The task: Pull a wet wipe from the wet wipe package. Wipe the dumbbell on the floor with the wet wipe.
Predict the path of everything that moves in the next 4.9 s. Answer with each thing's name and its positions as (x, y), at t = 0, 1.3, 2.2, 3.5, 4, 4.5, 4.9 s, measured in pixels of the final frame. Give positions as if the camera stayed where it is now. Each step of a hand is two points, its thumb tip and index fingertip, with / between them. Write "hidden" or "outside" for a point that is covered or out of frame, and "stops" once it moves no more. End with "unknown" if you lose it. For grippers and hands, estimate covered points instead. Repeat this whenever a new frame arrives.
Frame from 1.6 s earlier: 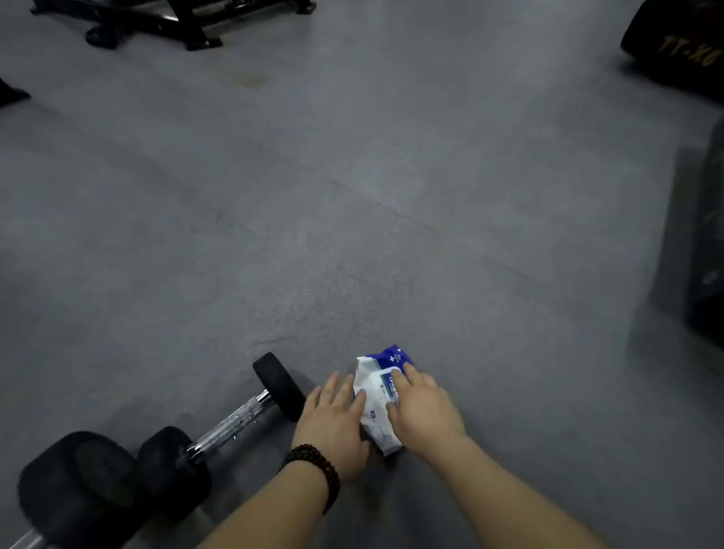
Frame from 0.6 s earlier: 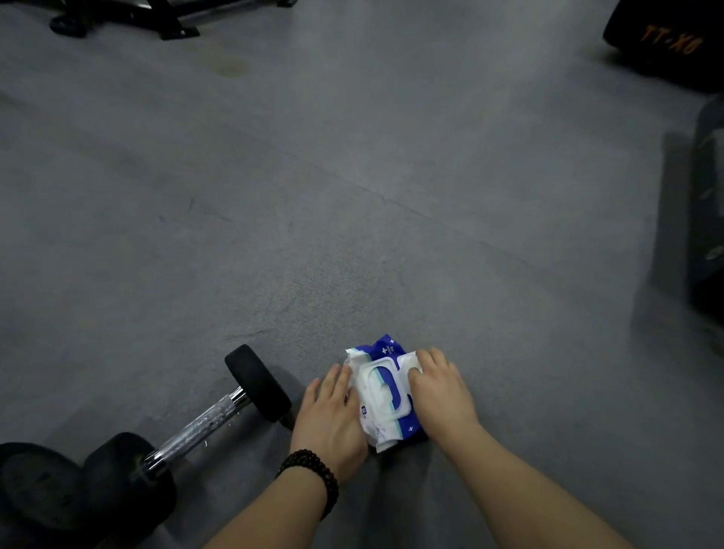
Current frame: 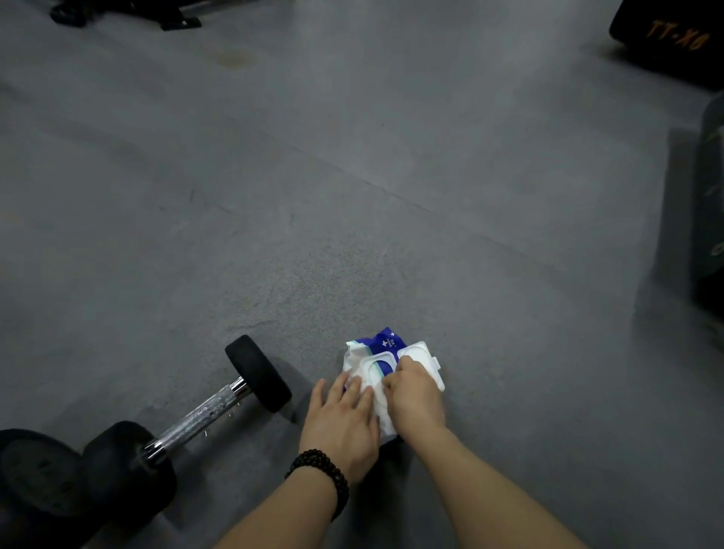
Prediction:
white wet wipe: hidden (393, 380) (412, 362) (310, 383) (303, 387) (178, 443) (165, 486)
left hand: (375, 411)/(369, 379) (374, 413)/(367, 381) (378, 413)/(369, 380) (292, 384)/(301, 331) (283, 406)/(288, 356) (141, 462)/(147, 407) (110, 481)/(104, 424)
right hand: (390, 380)/(392, 388) (417, 374)/(412, 371) (449, 318)/(446, 327) (352, 427)/(369, 373) (303, 417)/(312, 351) (206, 438)/(194, 424) (141, 521)/(162, 489)

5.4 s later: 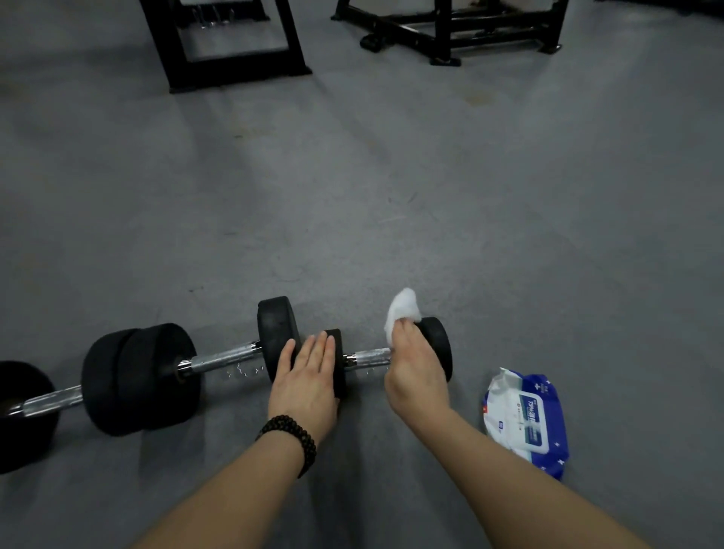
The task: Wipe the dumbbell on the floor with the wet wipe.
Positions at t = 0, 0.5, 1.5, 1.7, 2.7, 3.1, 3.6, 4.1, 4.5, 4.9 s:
white wet wipe: (402, 314) (365, 358) (371, 353) (382, 349) (389, 376) (398, 378) (395, 378) (394, 375) (399, 409) (383, 420)
small black dumbbell with chrome handle: (376, 358) (380, 357) (381, 357) (380, 358) (388, 387) (387, 388) (387, 391) (388, 391) (394, 414) (394, 420)
left hand: (339, 382)/(328, 326) (334, 379)/(327, 328) (328, 379)/(330, 332) (328, 384)/(330, 332) (336, 420)/(330, 358) (334, 416)/(329, 356) (334, 419)/(329, 364) (334, 430)/(331, 368) (363, 466)/(336, 373) (359, 470)/(335, 385)
right hand: (402, 357)/(396, 324) (373, 381)/(376, 338) (360, 403)/(367, 346) (371, 391)/(397, 341) (380, 434)/(399, 374) (370, 443)/(389, 380) (383, 425)/(414, 374) (379, 438)/(393, 376) (384, 471)/(405, 403) (374, 498)/(400, 428)

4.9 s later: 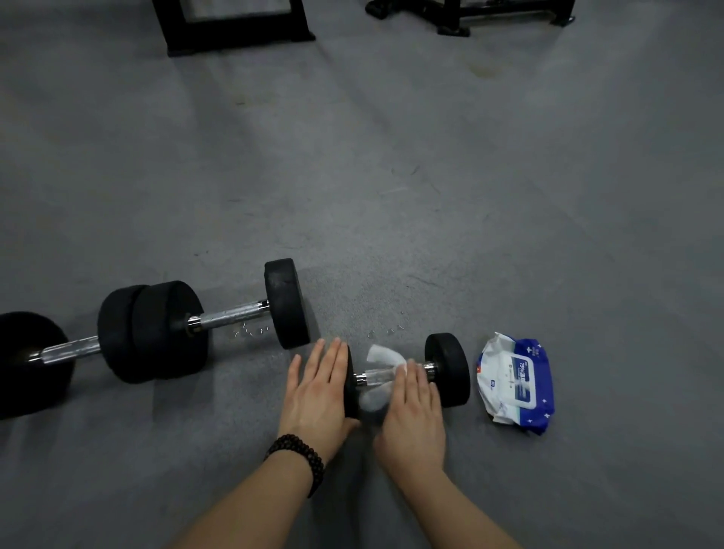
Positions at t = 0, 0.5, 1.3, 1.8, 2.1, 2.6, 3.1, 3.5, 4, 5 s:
white wet wipe: (384, 374) (379, 362) (383, 363) (394, 357) (398, 375) (382, 360) (381, 369) (388, 369) (393, 370) (399, 389)
left hand: (361, 415)/(339, 339) (351, 401)/(338, 338) (359, 409)/(341, 339) (360, 411)/(339, 338) (353, 411)/(340, 339) (366, 413)/(349, 345) (358, 414)/(340, 343) (357, 413)/(340, 343) (360, 419)/(346, 351) (370, 426)/(349, 355)
right hand: (374, 441)/(399, 381) (359, 429)/(374, 364) (361, 429)/(376, 364) (371, 420)/(394, 360) (396, 412)/(411, 357) (371, 429)/(378, 366) (393, 413)/(397, 367) (383, 415)/(386, 379) (383, 438)/(386, 394) (385, 435)/(415, 380)

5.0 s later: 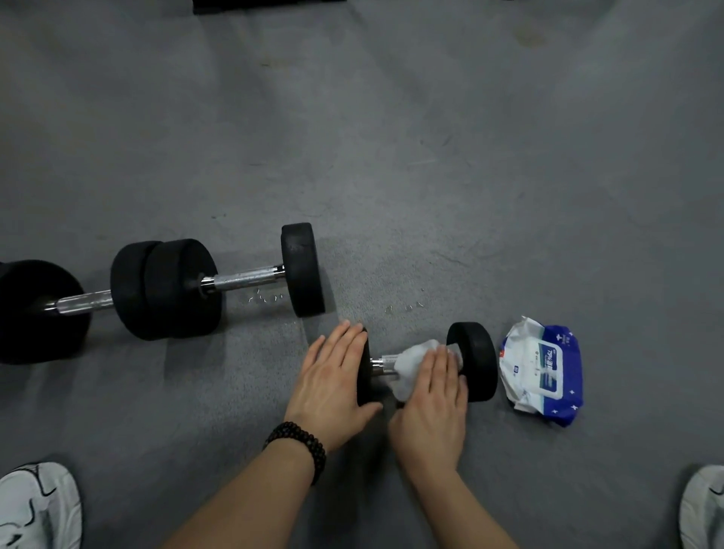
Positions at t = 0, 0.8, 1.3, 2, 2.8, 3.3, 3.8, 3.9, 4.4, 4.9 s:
white wet wipe: (415, 367) (415, 392) (422, 404) (429, 415) (422, 410) (414, 432) (421, 441) (429, 442) (411, 444) (432, 445)
small black dumbbell with chrome handle: (413, 363) (417, 386) (423, 402) (427, 414) (425, 409) (429, 435) (428, 446) (429, 446) (424, 447) (429, 455)
left hand: (383, 402)/(365, 327) (374, 420)/(366, 359) (378, 435)/(352, 352) (365, 442)/(352, 369) (361, 428)/(354, 362) (370, 475)/(367, 390) (373, 487)/(368, 397) (374, 487)/(367, 395) (374, 493)/(365, 399) (384, 501)/(370, 411)
right hand: (398, 413)/(433, 358) (410, 440)/(432, 382) (393, 468)/(413, 400) (414, 468)/(422, 391) (387, 456)/(405, 386) (382, 526)/(389, 439) (382, 539)/(404, 451) (383, 539)/(411, 450) (393, 538)/(393, 454) (408, 534)/(443, 454)

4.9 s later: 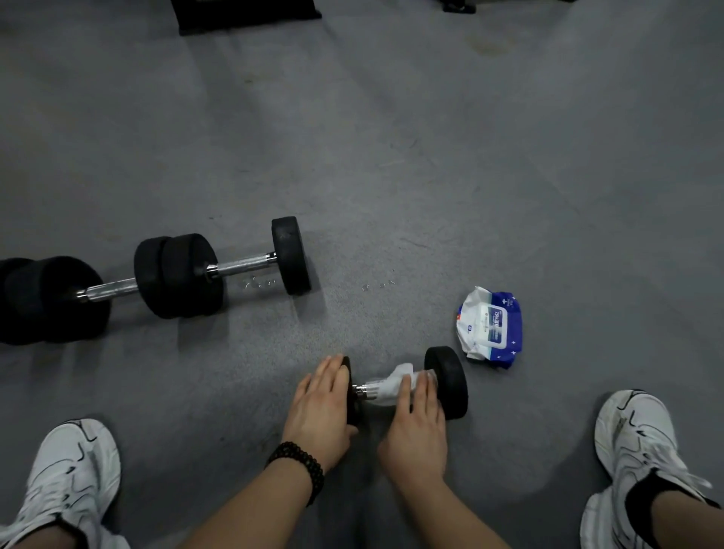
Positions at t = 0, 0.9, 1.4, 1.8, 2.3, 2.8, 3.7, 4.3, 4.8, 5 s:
white wet wipe: (398, 384) (378, 414) (387, 414) (383, 421) (394, 424) (396, 427) (403, 446) (400, 456) (392, 462) (401, 471)
small black dumbbell with chrome handle: (394, 387) (396, 415) (397, 415) (397, 419) (397, 424) (399, 425) (404, 450) (405, 459) (405, 464) (407, 477)
left hand: (359, 420)/(346, 354) (358, 451)/(344, 376) (359, 450)/(344, 375) (360, 459)/(350, 385) (360, 464)/(352, 391) (363, 463)/(351, 397) (371, 494)/(352, 413) (368, 503)/(352, 408) (358, 506)/(356, 423) (359, 518)/(354, 428)
right hand: (380, 448)/(407, 390) (374, 493)/(369, 422) (369, 470)/(369, 405) (367, 475)/(372, 408) (403, 472)/(396, 401) (406, 473)/(393, 404) (386, 526)/(393, 452) (394, 515)/(396, 446) (377, 520)/(377, 444) (394, 518)/(393, 447)

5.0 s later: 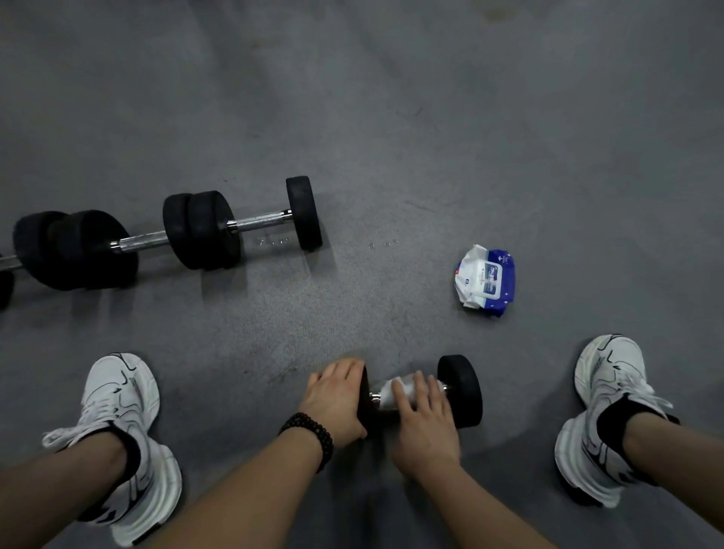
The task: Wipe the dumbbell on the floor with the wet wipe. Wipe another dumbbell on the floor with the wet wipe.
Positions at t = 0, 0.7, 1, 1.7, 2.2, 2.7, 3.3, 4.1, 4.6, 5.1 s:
white wet wipe: (404, 392) (404, 401) (401, 400) (408, 410) (399, 437) (406, 442) (406, 445) (376, 350) (255, 309) (158, 231)
small black dumbbell with chrome handle: (408, 395) (409, 405) (410, 405) (411, 415) (414, 444) (416, 448) (416, 450) (407, 475) stops
left hand: (368, 426)/(363, 356) (367, 438)/(362, 364) (366, 440)/(361, 365) (376, 442)/(367, 379) (381, 484)/(366, 398) (382, 488)/(359, 393) (379, 488)/(357, 395) (320, 430)/(283, 345) (127, 411)/(47, 276) outside
right hand: (397, 428)/(397, 372) (390, 446)/(398, 382) (397, 459)/(406, 418) (390, 453)/(390, 392) (370, 520)/(388, 431) (400, 484)/(399, 417) (395, 488)/(412, 421) (383, 412)/(388, 317) (292, 335)/(276, 174) (201, 259)/(161, 91)

